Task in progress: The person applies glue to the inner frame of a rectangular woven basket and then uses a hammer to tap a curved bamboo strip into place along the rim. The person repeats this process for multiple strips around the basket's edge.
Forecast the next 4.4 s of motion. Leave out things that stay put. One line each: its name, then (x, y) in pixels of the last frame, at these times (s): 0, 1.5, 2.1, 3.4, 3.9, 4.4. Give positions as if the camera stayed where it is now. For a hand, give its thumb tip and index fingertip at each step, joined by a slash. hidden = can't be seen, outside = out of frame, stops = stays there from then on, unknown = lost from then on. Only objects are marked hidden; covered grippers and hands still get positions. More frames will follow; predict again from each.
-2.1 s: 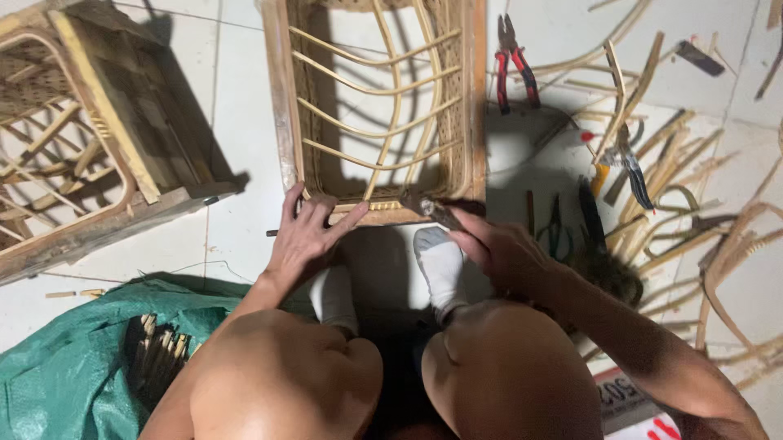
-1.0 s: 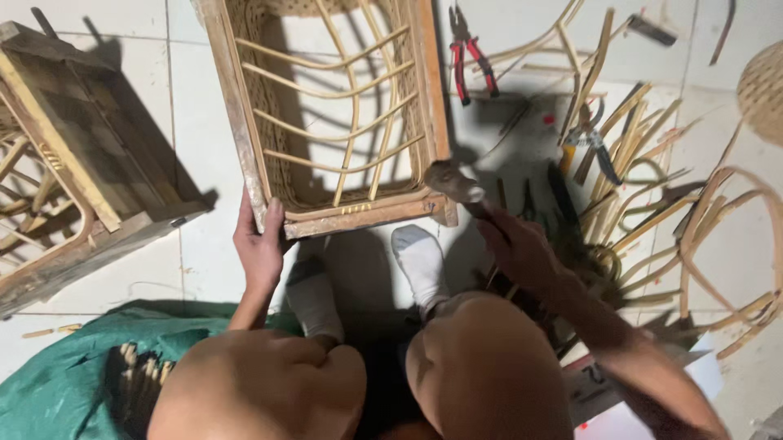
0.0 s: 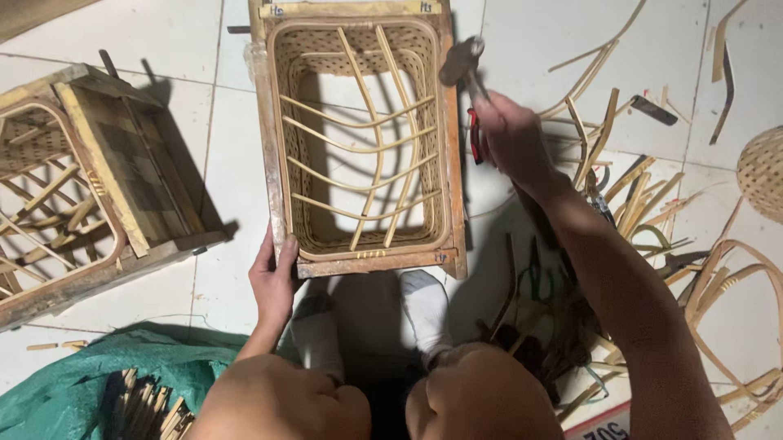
hammer: (473, 86) (266, 54) (449, 209) (484, 273) stops
small glue bottle with red cap: (551, 197) (551, 197) (551, 197) (558, 200) (442, 78) (347, 37)
left hand: (292, 242)/(276, 220) (265, 241)/(276, 225) (326, 265)/(294, 233) (316, 271)/(277, 238) (283, 167)/(237, 127) (279, 149)/(243, 128)
right hand: (488, 105)/(479, 124) (284, 73)/(281, 64) (462, 242)/(462, 225) (549, 186)/(562, 195) (425, 95)/(440, 76) (344, 40)/(340, 18)

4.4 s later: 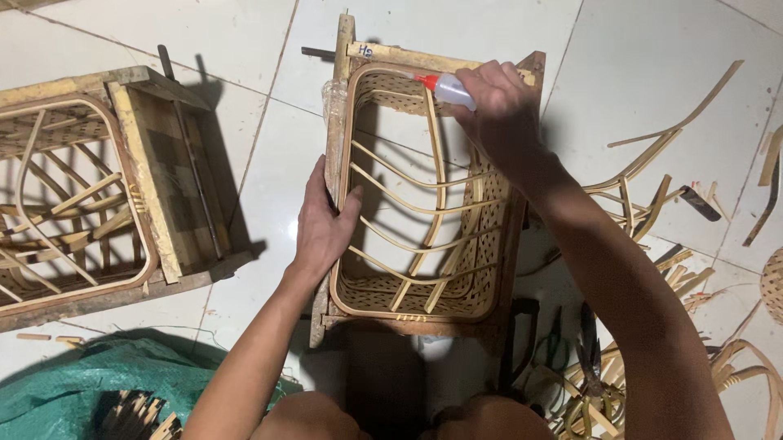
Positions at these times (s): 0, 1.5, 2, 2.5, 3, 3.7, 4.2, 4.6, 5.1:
small glue bottle with red cap: (453, 89) (471, 85) (494, 89) (518, 92) (551, 101) (570, 130) (528, 184) (523, 183) (518, 217)
right hand: (454, 97)/(460, 76) (483, 80)/(486, 75) (510, 94)/(511, 80) (528, 101)/(533, 81) (557, 113)/(569, 91) (558, 134)/(575, 128) (528, 184)/(523, 199) (525, 180)/(521, 198) (521, 212)/(514, 226)

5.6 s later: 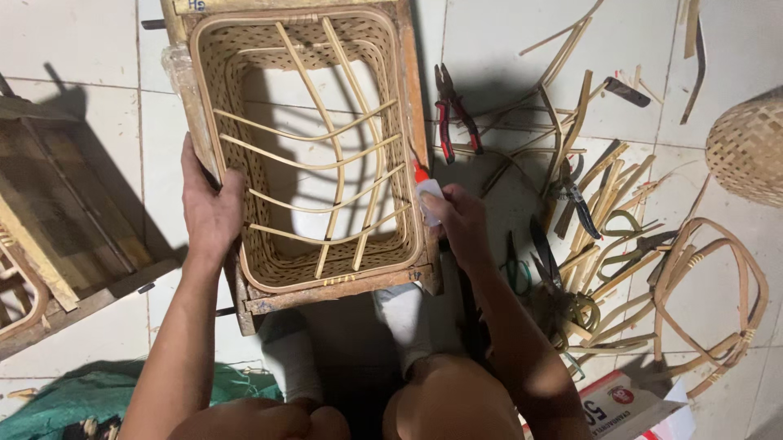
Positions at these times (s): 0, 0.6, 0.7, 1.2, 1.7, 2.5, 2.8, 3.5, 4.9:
small glue bottle with red cap: (429, 198) (434, 226) (433, 227) (436, 256) (439, 262) (457, 308) (450, 290) (427, 290) (361, 298)
left hand: (233, 178)/(185, 134) (234, 177)/(188, 134) (235, 176)/(188, 132) (235, 162)/(182, 133) (274, 287)/(223, 250) (300, 312)/(223, 267) (296, 307)/(219, 262) (276, 298)/(224, 257) (259, 292)/(224, 260)
right hand: (431, 198)/(431, 208) (432, 227)/(433, 236) (431, 230)/(432, 237) (435, 256)/(436, 263) (438, 261)/(440, 274) (451, 326)/(463, 297) (452, 302)/(453, 276) (430, 306)/(431, 276) (370, 310)/(360, 284)

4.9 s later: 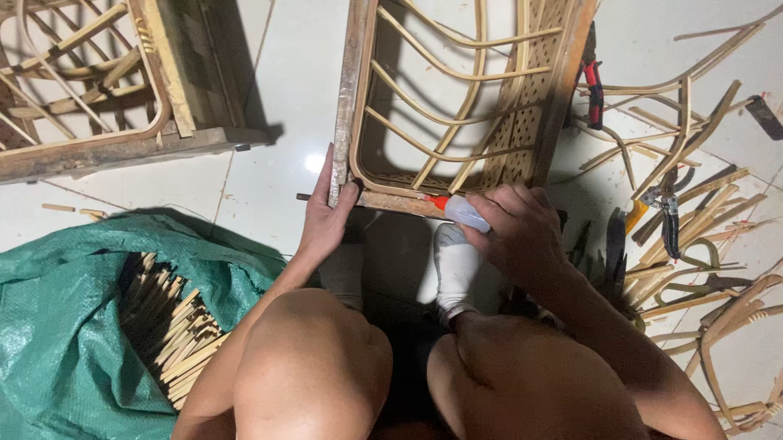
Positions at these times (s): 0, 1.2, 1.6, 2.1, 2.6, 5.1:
small glue bottle with red cap: (462, 213) (440, 206) (400, 121) (372, 97) (372, 76) hidden
left hand: (356, 184)/(330, 146) (337, 179)/(332, 149) (343, 182)/(329, 149) (351, 186)/(329, 150) stops
right hand: (465, 228)/(469, 198) (444, 224)/(446, 193) (408, 114)/(407, 97) (387, 90)/(365, 77) (383, 57)/(366, 46) unknown

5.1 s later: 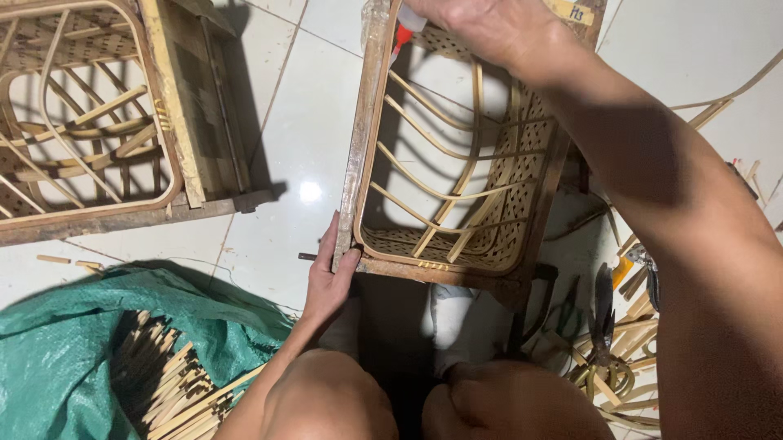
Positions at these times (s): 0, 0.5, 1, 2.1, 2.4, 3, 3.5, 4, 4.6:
small glue bottle with red cap: hidden hidden outside (516, 10) (530, 22) (567, 31) (612, 48) (639, 70) (575, 137)
left hand: (355, 252)/(337, 216) (355, 253)/(335, 215) (352, 254)/(336, 215) (352, 249)/(336, 212) (352, 248)/(336, 210) (352, 247)/(337, 211) (350, 245)/(337, 208) (349, 242)/(337, 208) (345, 239)/(333, 206)

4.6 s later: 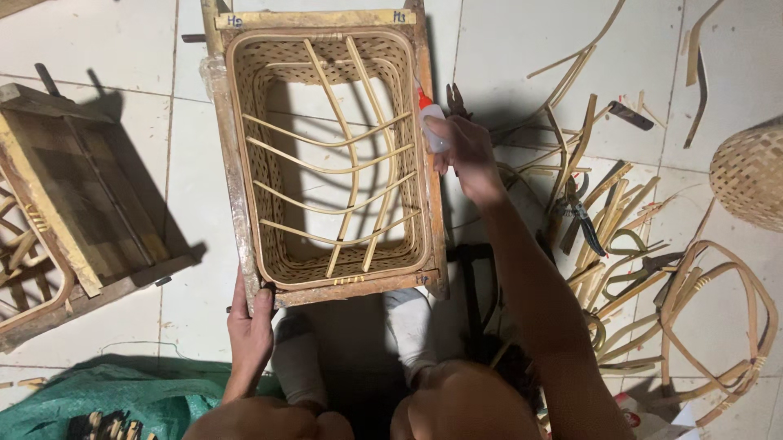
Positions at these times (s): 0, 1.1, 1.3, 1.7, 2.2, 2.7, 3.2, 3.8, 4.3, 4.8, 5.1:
small glue bottle with red cap: (433, 125) (440, 189) (439, 200) (442, 223) (442, 239) (446, 286) (456, 297) (444, 281) (420, 288) (401, 292) (391, 290)
left hand: (263, 291)/(246, 263) (265, 289)/(244, 263) (263, 289)/(243, 261) (264, 289)/(245, 262) (263, 290)/(243, 260) (263, 291)/(242, 262) (287, 297)/(244, 257) stops
right hand: (435, 121)/(432, 138) (443, 186)/(437, 195) (442, 201)/(437, 210) (444, 222)/(439, 229) (443, 237)/(440, 247) (446, 285)/(445, 294) (454, 315)/(464, 286) (452, 295)/(452, 269) (429, 302)/(423, 276) (408, 306)/(402, 280) (402, 308)/(391, 280)

